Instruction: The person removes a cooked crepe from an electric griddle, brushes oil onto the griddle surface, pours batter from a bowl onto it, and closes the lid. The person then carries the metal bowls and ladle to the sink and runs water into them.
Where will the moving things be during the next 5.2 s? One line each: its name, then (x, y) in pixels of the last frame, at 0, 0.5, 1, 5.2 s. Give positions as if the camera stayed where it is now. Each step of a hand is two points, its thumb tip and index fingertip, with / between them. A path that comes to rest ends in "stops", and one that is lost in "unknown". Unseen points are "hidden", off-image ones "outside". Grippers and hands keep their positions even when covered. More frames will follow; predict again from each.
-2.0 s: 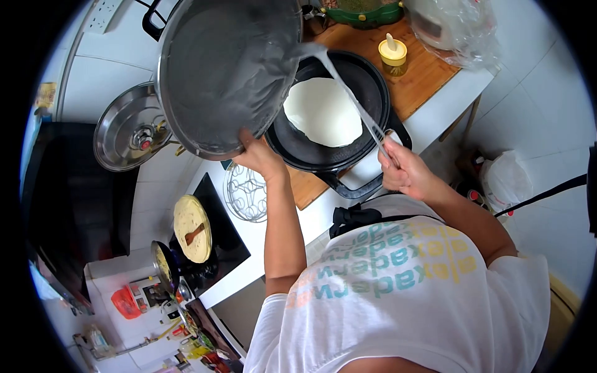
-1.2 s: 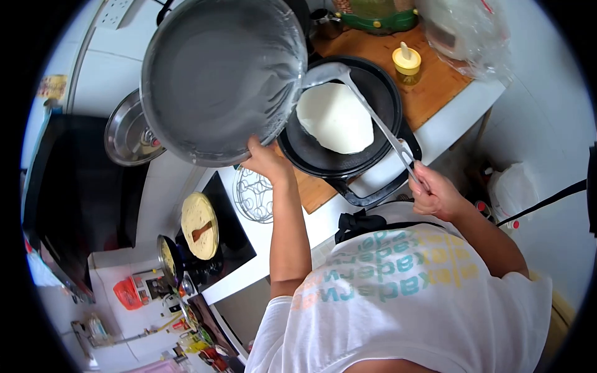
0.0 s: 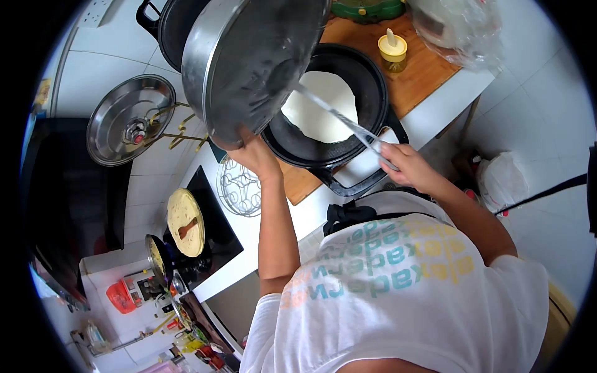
large steel mixing bowl: (254, 61) (237, 73) (202, 140) (224, 185)
steel ladle: (328, 111) (336, 116) (277, 146) (247, 180)
left hand: (241, 125)/(233, 119) (240, 129)/(231, 122) (237, 183)/(232, 176) unknown
right hand: (387, 147)/(391, 170) (391, 153)/(396, 170) (335, 176)/(343, 166) unknown

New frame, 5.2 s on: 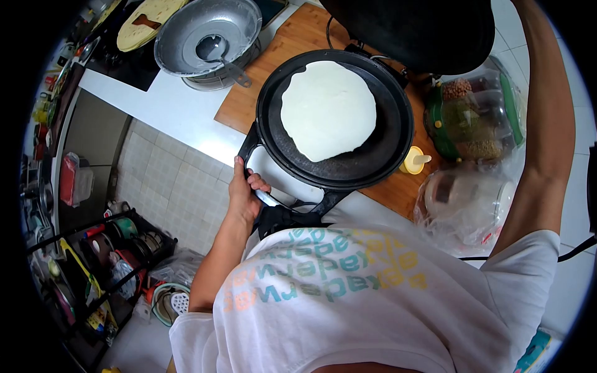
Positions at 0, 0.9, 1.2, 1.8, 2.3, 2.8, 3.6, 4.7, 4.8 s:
black electric griddle with hinged lid: hidden (334, 141) (332, 140) (332, 146) (351, 152) (373, 161) (383, 160) (378, 171) (378, 172)

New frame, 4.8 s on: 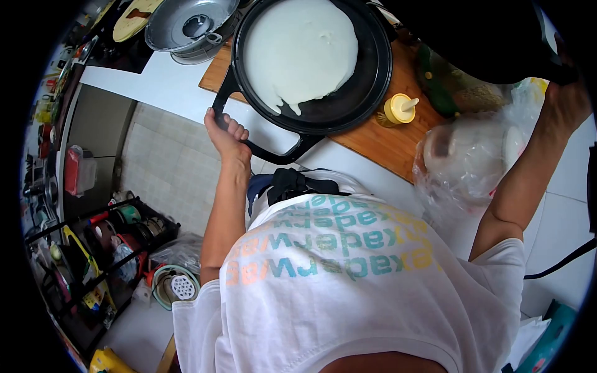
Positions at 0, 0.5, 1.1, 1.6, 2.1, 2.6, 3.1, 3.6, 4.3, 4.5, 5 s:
black electric griddle with hinged lid: (312, 61) (311, 56) (298, 49) (298, 48) (296, 43) (300, 36) (316, 39) (313, 46) (317, 38) (325, 39) (327, 35)
left hand: (209, 109)/(225, 122) (219, 111)/(233, 124) (222, 114)/(238, 126) (229, 116)/(245, 130) (222, 113)/(239, 126) (211, 106)/(228, 121) (213, 96)/(229, 113) (220, 90)/(233, 107) (229, 94)/(254, 90) (223, 95)/(257, 91) (255, 97)/(262, 105)

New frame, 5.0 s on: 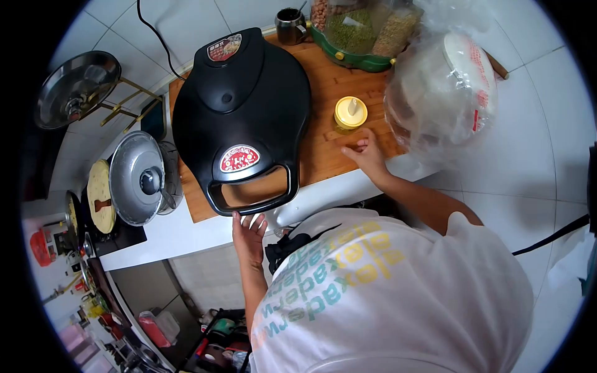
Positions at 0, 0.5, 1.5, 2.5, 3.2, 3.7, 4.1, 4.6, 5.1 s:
large steel mixing bowl: (138, 178) (138, 178) (138, 178) (141, 177) (128, 238) (117, 302) (111, 325) (119, 336) (126, 348)
steel ladle: (159, 186) (159, 186) (159, 186) (161, 187) (150, 250) (120, 303) (107, 319) (113, 330) (121, 345)
small oil jar with yellow brush cap: (350, 115) (368, 78) (368, 78) (368, 78) (368, 78) hidden hidden hidden hidden
left hand: (234, 213)/(245, 208) (240, 211)/(250, 209) (211, 276)/(218, 271) (133, 218)/(135, 211) (129, 286)/(130, 272) (130, 332)/(131, 327) (122, 345)/(125, 342) (135, 368)/(135, 366) (141, 366)/(137, 366)
right hand: (341, 150)/(359, 133) (355, 95)/(367, 89) unknown

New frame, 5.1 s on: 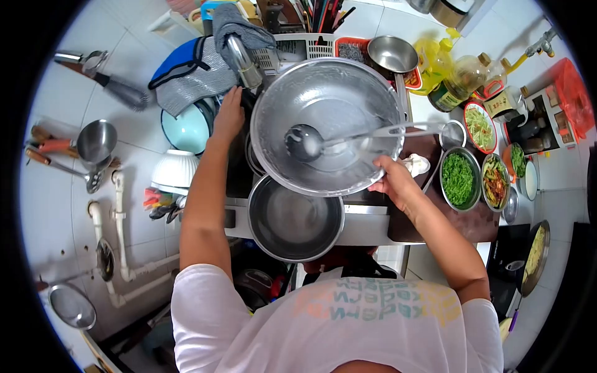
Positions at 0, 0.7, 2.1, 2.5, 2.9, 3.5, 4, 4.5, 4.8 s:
large steel mixing bowl: (327, 127) (321, 127) (331, 124) (332, 120) (324, 120) (325, 130) (346, 148) (415, 197) (432, 215)
steel ladle: (359, 136) (338, 120) (321, 106) (321, 111) (323, 104) (314, 119) (335, 139) (407, 186) (421, 204)
left hand: (239, 108)/(239, 89) (240, 115)/(244, 98) (227, 100)/(237, 102) (223, 102)/(237, 103) (225, 99)/(238, 103) (225, 94)/(240, 94) (246, 136)/(241, 132) (278, 248)/(272, 236) (289, 258)/(278, 245)
right hand: (377, 159)/(372, 160) (371, 157)/(368, 161) (382, 156)/(378, 157) (383, 155)/(377, 156) (376, 154)/(373, 158) (380, 163)/(377, 165) (407, 180)/(405, 183) (465, 221)/(462, 219) (472, 235)/(469, 236)

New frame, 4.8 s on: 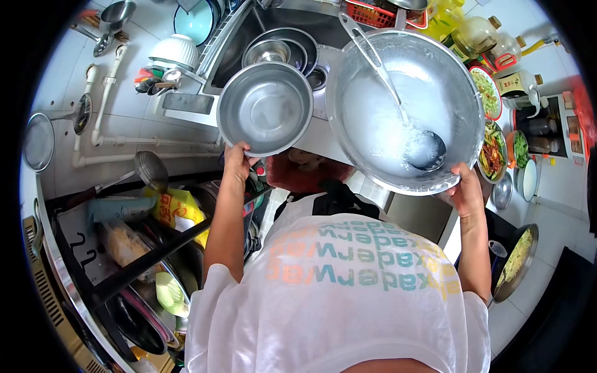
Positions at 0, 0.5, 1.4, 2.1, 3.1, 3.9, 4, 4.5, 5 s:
large steel mixing bowl: (405, 112) (408, 128) (405, 117) (380, 124) (300, 122) stops
steel ladle: (394, 96) (396, 112) (392, 100) (364, 110) (287, 118) (285, 122) (285, 122) (285, 122) hidden
smaller steel bowl: (265, 109) (262, 90) (258, 57) (262, 28) (215, 13) (310, 14) (367, 25) (478, 257) (469, 300)
left hand: (248, 145)/(242, 133) (229, 125)/(229, 120) (219, 71)/(222, 73) (226, 39)/(237, 13) (170, 46)/(165, 17) (244, 50)/(248, 50) (275, 52)/(276, 52) (419, 213)/(421, 193) (433, 257)/(442, 238)
right hand: (454, 165)/(451, 166) (449, 181)/(446, 183) (441, 180)/(439, 182) (420, 179)/(419, 182) (342, 155)/(335, 155) (396, 206)/(392, 210) (410, 222)/(406, 230) (435, 299)/(435, 295) (433, 318)/(426, 308)

